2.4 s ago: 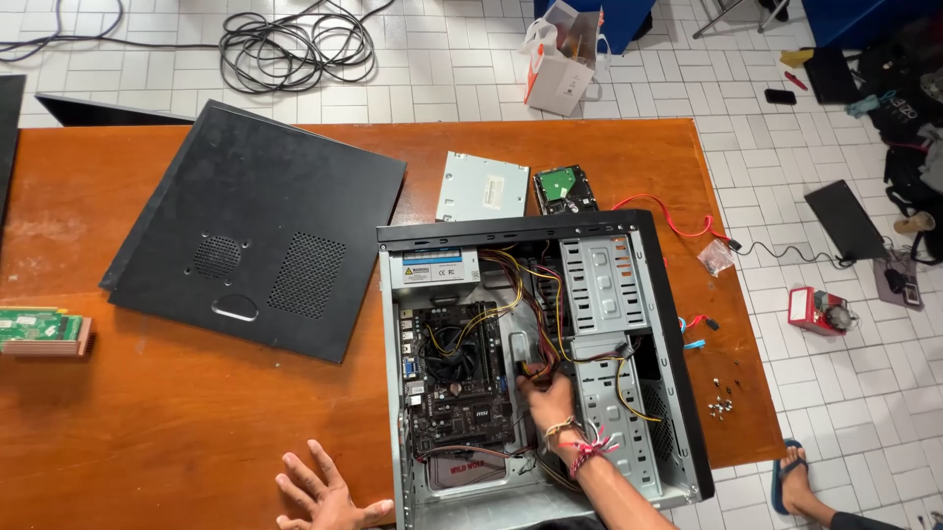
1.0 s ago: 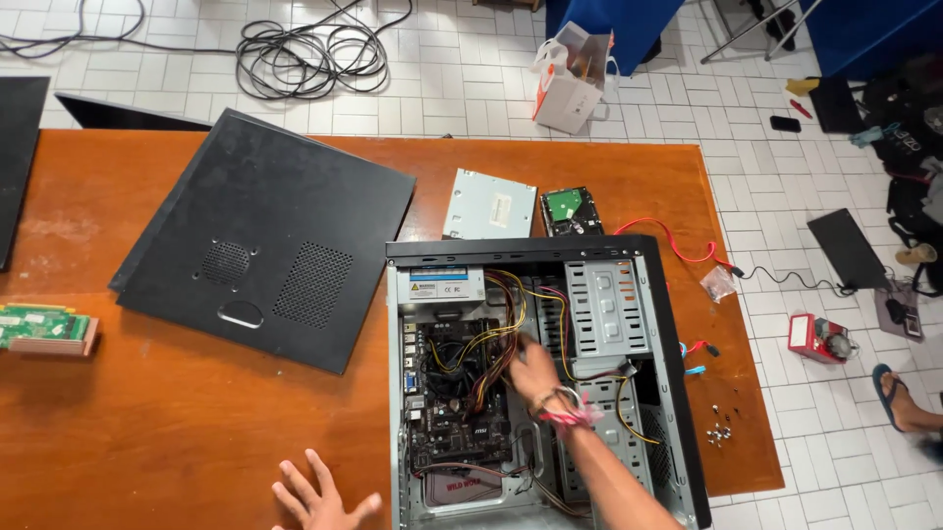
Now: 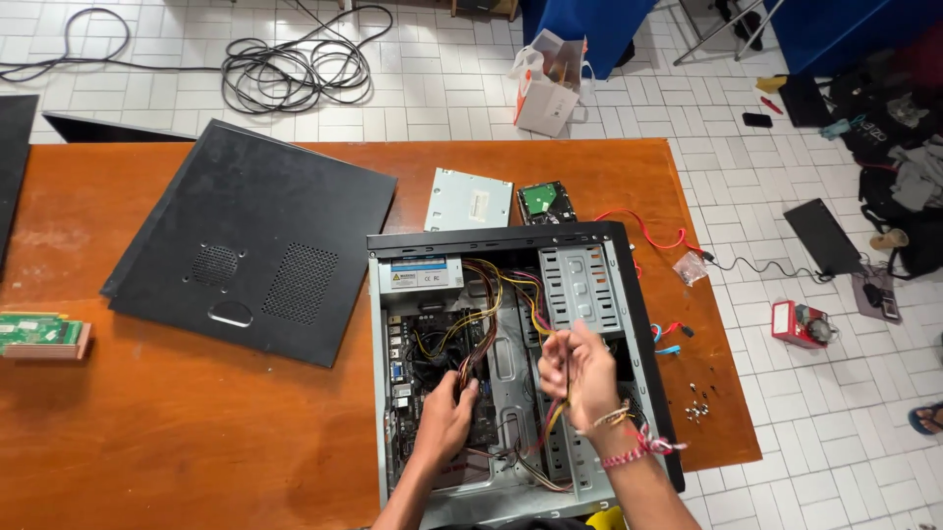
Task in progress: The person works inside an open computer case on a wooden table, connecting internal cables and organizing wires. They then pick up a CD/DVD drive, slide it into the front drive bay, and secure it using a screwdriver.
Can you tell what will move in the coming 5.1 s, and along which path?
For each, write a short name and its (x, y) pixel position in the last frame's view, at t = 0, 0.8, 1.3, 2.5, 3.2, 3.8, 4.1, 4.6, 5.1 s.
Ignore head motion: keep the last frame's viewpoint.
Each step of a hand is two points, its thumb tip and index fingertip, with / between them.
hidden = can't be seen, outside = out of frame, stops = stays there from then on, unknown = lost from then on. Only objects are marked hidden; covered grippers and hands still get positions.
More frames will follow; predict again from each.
multicolored motherboard power cable bundle: (483, 336) (474, 337) (498, 359) (491, 361) (503, 358) (514, 363) (514, 359) (520, 359) (525, 358)
left hand: (475, 383)/(474, 392) (449, 365)/(469, 387) (503, 421)/(500, 379) (390, 413)/(373, 402) (393, 416)/(377, 410) (394, 420)/(370, 398) stops
right hand: (574, 322)/(549, 351) (554, 413)/(564, 384) (514, 432)/(508, 419) (494, 429)/(500, 428) (501, 420)/(501, 410) (506, 426)/(513, 417) (511, 419)/(513, 410) (497, 423)/(492, 395) (504, 409)/(498, 388)

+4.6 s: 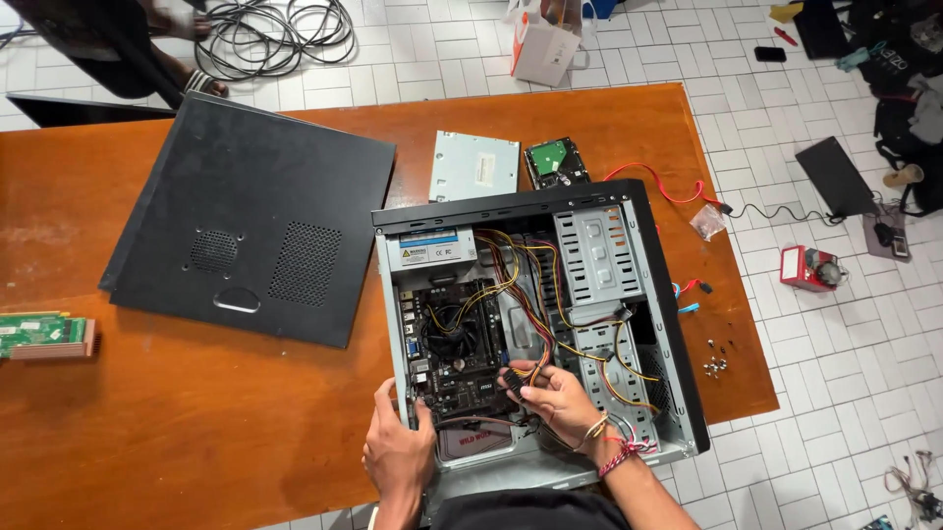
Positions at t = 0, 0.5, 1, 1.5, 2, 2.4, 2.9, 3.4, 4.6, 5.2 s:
multicolored motherboard power cable bundle: (539, 327) (544, 326) (543, 320) (514, 312) (512, 312) (511, 311) (514, 309) (512, 302) (538, 324) (542, 316)
right hand: (520, 393)/(512, 365) (526, 378)/(518, 357) (534, 364)/(546, 360) (504, 371)/(499, 366) (497, 363)/(501, 366) (498, 360)/(502, 365) (503, 364)/(512, 373) (510, 365)/(517, 347) (519, 387)/(505, 365) (514, 369)/(515, 362)

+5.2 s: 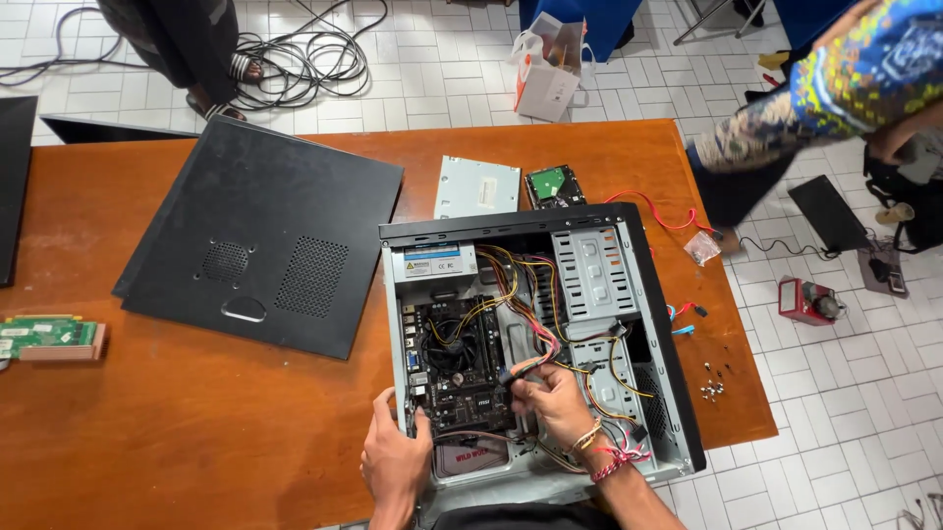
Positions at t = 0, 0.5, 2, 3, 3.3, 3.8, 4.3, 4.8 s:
multicolored motherboard power cable bundle: (541, 333) (535, 322) (535, 317) (532, 322) (529, 320) (526, 315) stops
right hand: (513, 385)/(513, 378) (507, 375)/(505, 362) (511, 366)/(515, 353) (507, 362)/(514, 371) (505, 364)/(510, 362) (504, 361)/(510, 363) (501, 361)/(504, 354) (505, 362)/(504, 348)

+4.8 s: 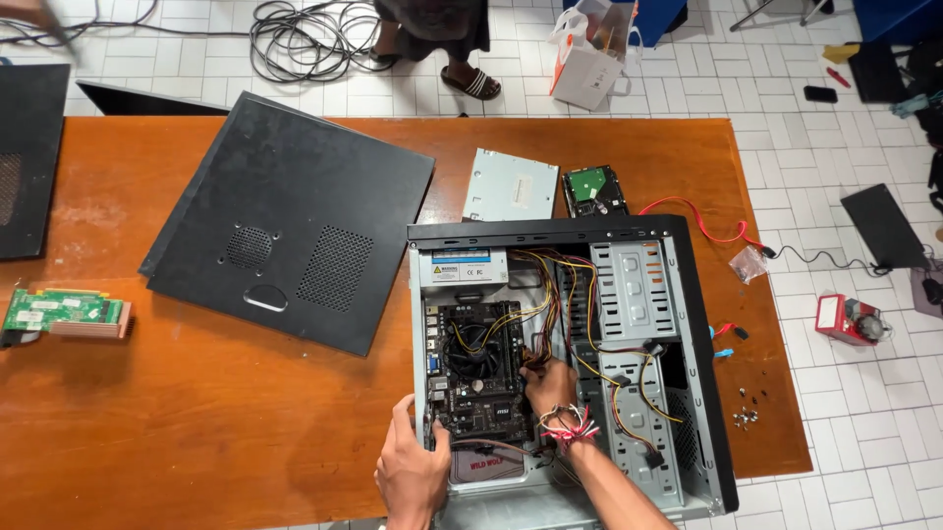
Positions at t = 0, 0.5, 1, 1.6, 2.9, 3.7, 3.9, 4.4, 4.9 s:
thin yellow-red drive power cable: (614, 383) (614, 383) (614, 383) (614, 383) (614, 383) (614, 383) (620, 389) (592, 403) (550, 391)
right hand: (527, 372)/(526, 358) (522, 384)/(520, 340) (533, 384)/(521, 352) (531, 378)/(530, 367) (522, 373)/(527, 369) (605, 437)/(630, 416) (625, 438)/(632, 444) (593, 450)/(585, 448) (546, 429)/(561, 385)

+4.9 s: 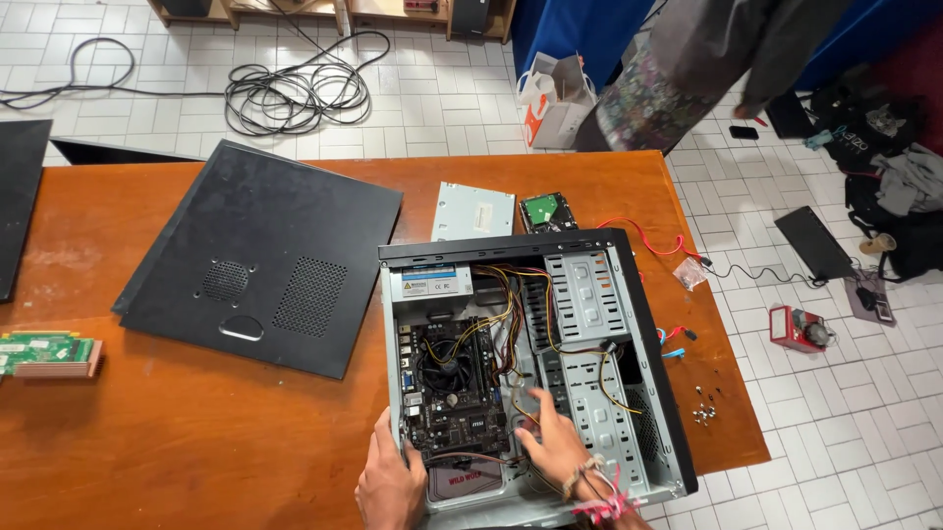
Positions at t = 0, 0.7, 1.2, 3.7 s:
thin yellow-red drive power cable: (519, 395) (527, 388) (527, 356) (560, 367)
right hand: (517, 432)/(529, 390) (521, 426)/(530, 403) (500, 357)/(504, 350) (582, 375)/(596, 372)

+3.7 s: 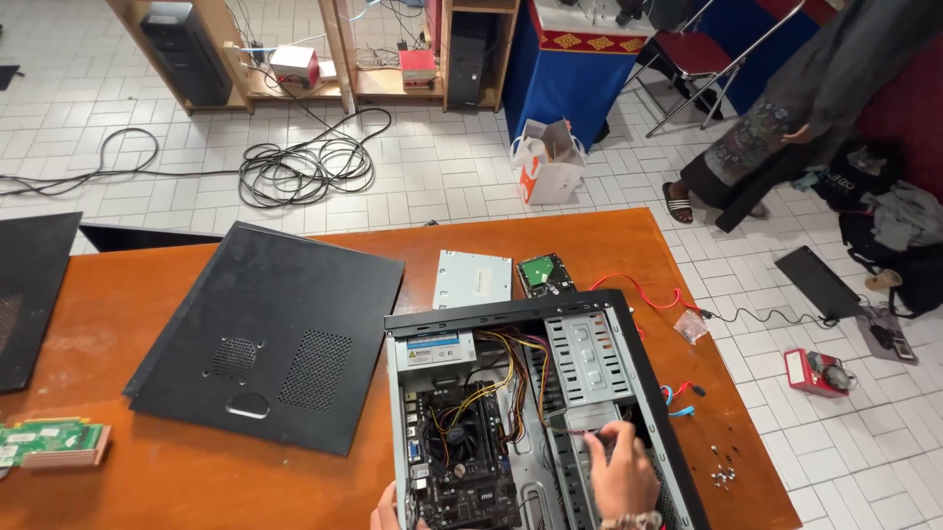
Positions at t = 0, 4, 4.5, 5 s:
silver CD/DVD drive: (473, 280) (546, 267) (646, 327) (647, 350)
right hand: (591, 439)/(604, 435) (588, 255)/(582, 241) (700, 328)/(688, 323) (693, 343)/(683, 351)

